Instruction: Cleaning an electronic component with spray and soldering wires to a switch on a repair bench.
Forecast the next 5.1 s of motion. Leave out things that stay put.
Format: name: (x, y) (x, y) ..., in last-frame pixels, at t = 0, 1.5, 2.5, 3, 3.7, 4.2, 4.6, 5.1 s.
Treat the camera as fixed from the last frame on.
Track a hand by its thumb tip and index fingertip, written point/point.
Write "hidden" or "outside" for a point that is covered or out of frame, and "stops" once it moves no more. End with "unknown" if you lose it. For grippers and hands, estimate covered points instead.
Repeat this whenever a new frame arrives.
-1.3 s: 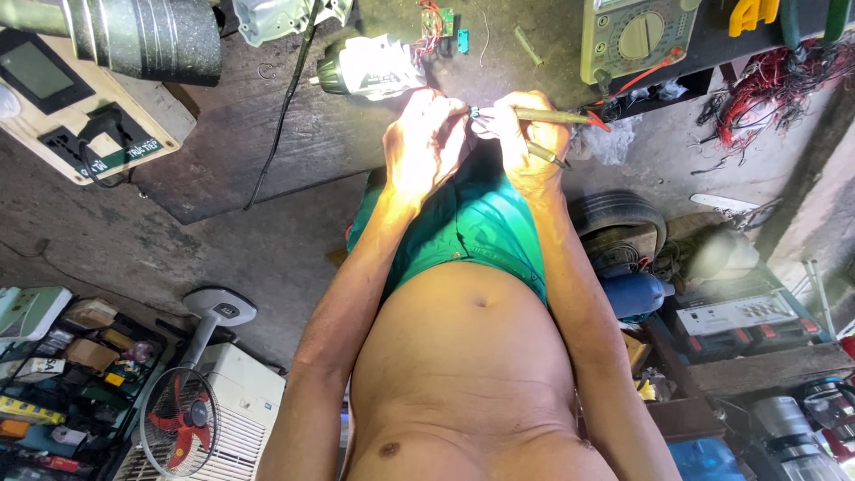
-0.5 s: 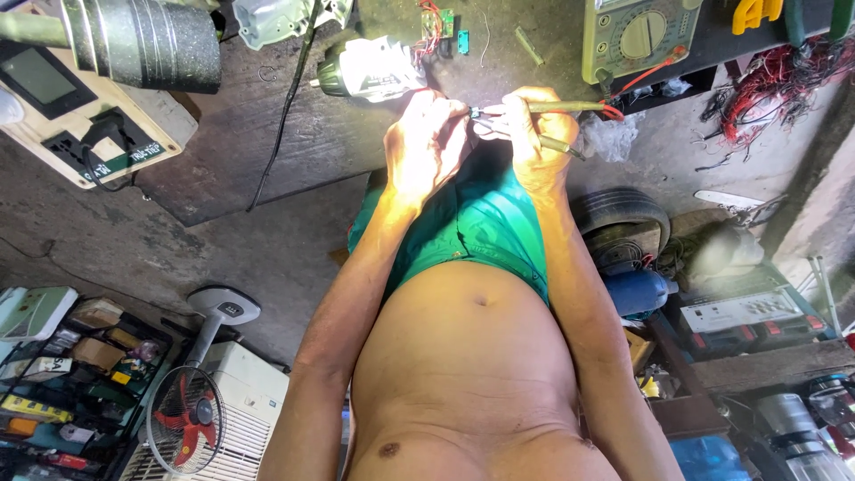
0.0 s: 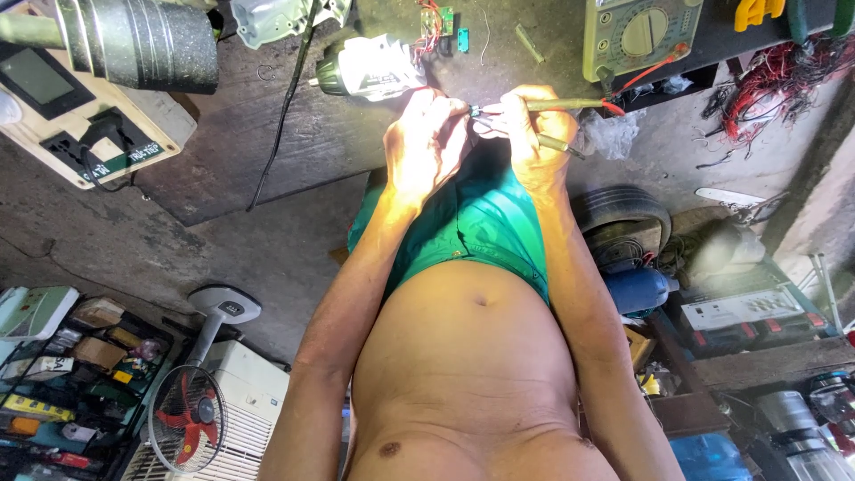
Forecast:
right hand: (512, 97)/(507, 97) (511, 101)/(508, 101) (508, 98)/(504, 100) (509, 101)/(503, 104) (508, 103)/(504, 106) (509, 106)/(503, 106) (509, 101)/(504, 104) (503, 99)/(500, 116)

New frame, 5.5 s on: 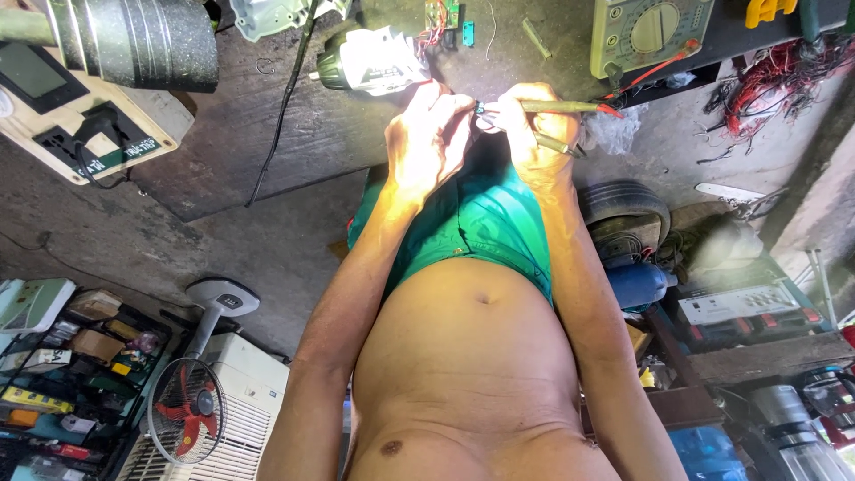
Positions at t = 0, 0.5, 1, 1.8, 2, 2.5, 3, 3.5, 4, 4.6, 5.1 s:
pair of multimeter test probes: (546, 123) (547, 124) (544, 125) (543, 127) (537, 134) (538, 136) (543, 125) (545, 125) (541, 131) (558, 132) (568, 141)
left hand: (467, 113)/(468, 102) (466, 111)/(469, 102) (467, 110)/(469, 106) (468, 110)/(468, 107) (466, 110)/(468, 106) (468, 110)/(470, 103) (466, 110)/(470, 105) (470, 110)/(471, 105) (469, 109)/(470, 104) (469, 112)/(470, 104) (473, 123)/(484, 92)
right hand: (509, 99)/(505, 103) (510, 100)/(505, 103) (508, 101)/(502, 106) (510, 102)/(505, 104) (508, 106)/(504, 109) (512, 108)/(506, 109) (510, 97)/(509, 105) (510, 96)/(507, 104) (512, 103)/(507, 104) (529, 103)/(524, 101) (549, 114)/(538, 108)

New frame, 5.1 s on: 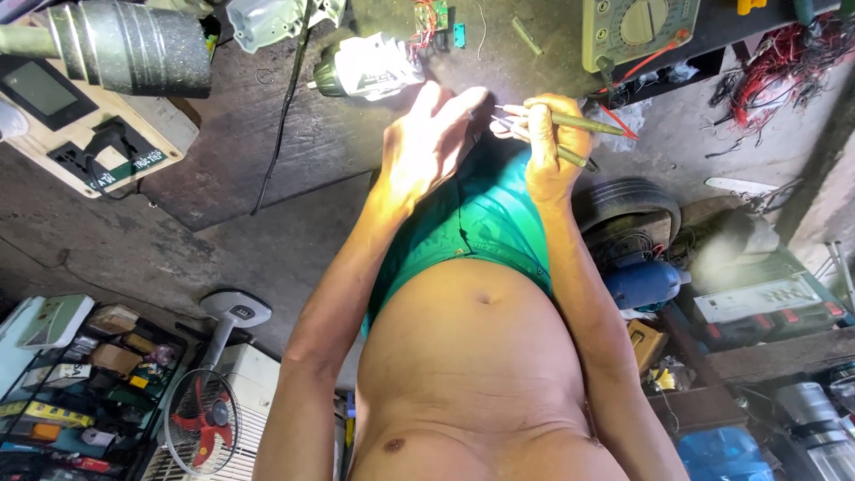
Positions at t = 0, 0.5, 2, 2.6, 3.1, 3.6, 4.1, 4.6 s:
pair of multimeter test probes: (562, 135) (552, 136) (541, 121) (538, 124) (537, 115) stops
left hand: (467, 122)/(477, 90) (472, 127)/(455, 100) (461, 134)/(470, 117) (463, 127)/(469, 115) (458, 135)/(469, 119) (457, 138)/(468, 121) (464, 131)/(470, 120) (457, 125)/(464, 117)
right hand: (542, 108)/(531, 104) (529, 111)/(518, 106) (508, 98)/(504, 94) (502, 102)/(501, 98) stops

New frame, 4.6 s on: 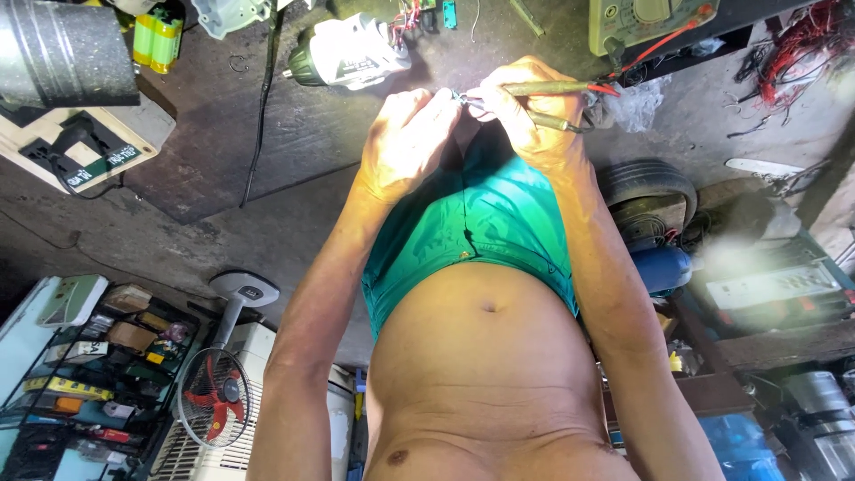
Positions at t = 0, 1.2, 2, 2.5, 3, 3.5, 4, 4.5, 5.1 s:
small teal micro switch: (460, 98) (460, 95) (461, 95) (461, 94) (463, 96) (462, 94) (465, 97) (457, 93) (462, 117)
pair of multimeter test probes: (537, 103) (539, 102) (541, 100) (541, 100) (541, 101) (543, 102) (544, 110) (549, 113) (574, 122)
left hand: (448, 115)/(455, 106) (448, 105)/(453, 98) (447, 102)/(454, 98) (444, 101)/(453, 98) (448, 103)/(455, 98) (450, 105)/(453, 98) (463, 111)/(458, 97) (458, 111)/(436, 88) (470, 104)/(468, 92)
right hand: (495, 85)/(489, 90) (495, 80)/(491, 92) (496, 78)/(489, 96) (496, 81)/(488, 96) (497, 80)/(492, 92) (499, 79)/(489, 96) (502, 83)/(498, 88) (522, 91)/(514, 85) (556, 94)/(538, 91)

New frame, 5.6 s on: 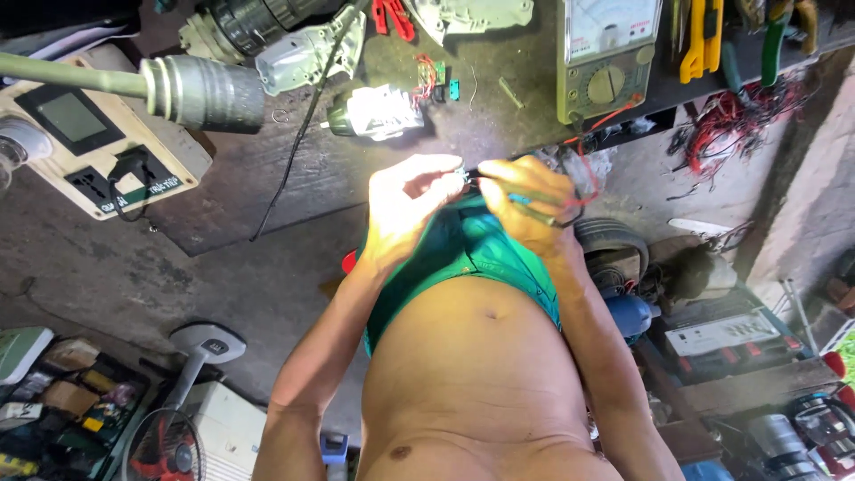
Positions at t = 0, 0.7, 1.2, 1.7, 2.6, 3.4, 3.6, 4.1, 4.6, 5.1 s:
small teal micro switch: (469, 176) (444, 196) (438, 216) (428, 217) (412, 218) (417, 218) stops
pair of multimeter test probes: (534, 204) (501, 213) (496, 231) (489, 227) (476, 226) (476, 225) (477, 225) stops
left hand: (460, 184)/(454, 164) (435, 202)/(431, 179) (431, 222)/(434, 206) (426, 228)/(423, 208) (412, 231)/(409, 215) (414, 229)/(410, 214) (416, 230)/(413, 213) (420, 231)/(419, 212) (426, 228)/(421, 206) (428, 228)/(420, 206)
right hand: (485, 178)/(485, 171) (449, 198)/(450, 189) (444, 214)/(446, 210) (438, 216)/(444, 211) stops

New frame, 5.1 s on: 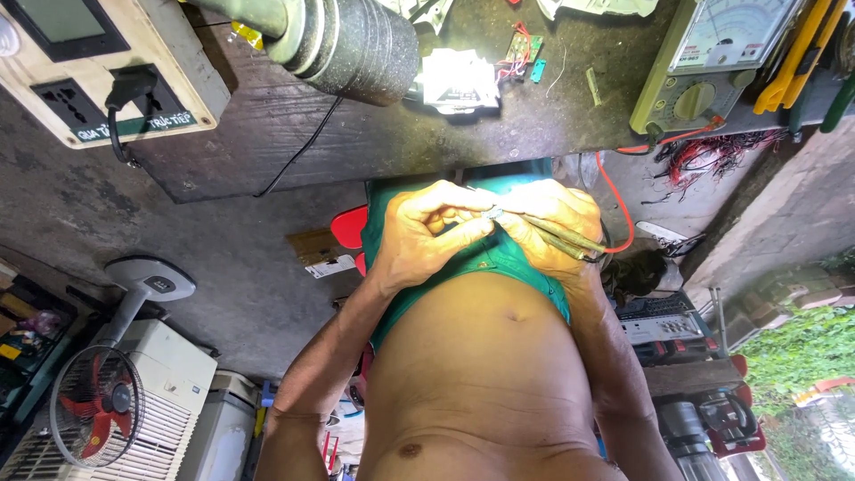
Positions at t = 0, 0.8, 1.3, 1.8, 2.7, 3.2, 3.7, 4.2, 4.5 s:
small teal micro switch: (493, 212) (490, 219) (490, 222) (473, 204) (521, 190) (524, 182) (507, 157) (502, 131) (503, 132)
pair of multimeter test probes: (554, 234) (550, 238) (551, 241) (594, 218) (822, 16) outside outside outside outside
left hand: (496, 229)/(492, 204) (488, 231)/(485, 209) (487, 236)/(488, 211) (469, 215)/(462, 194) (519, 203)/(509, 190) (522, 198)/(513, 179) (507, 170)/(499, 158) (501, 143)/(498, 126) (500, 142)/(497, 127)
right hand: (500, 210)/(509, 210) (495, 216)/(504, 215) (498, 220)/(508, 220) (561, 200)/(551, 206) (808, 90)/(781, 87) (778, 43)/(789, 17) (797, 13)/(821, 2) (790, 39)/(785, 36) (786, 29)/(775, 39)

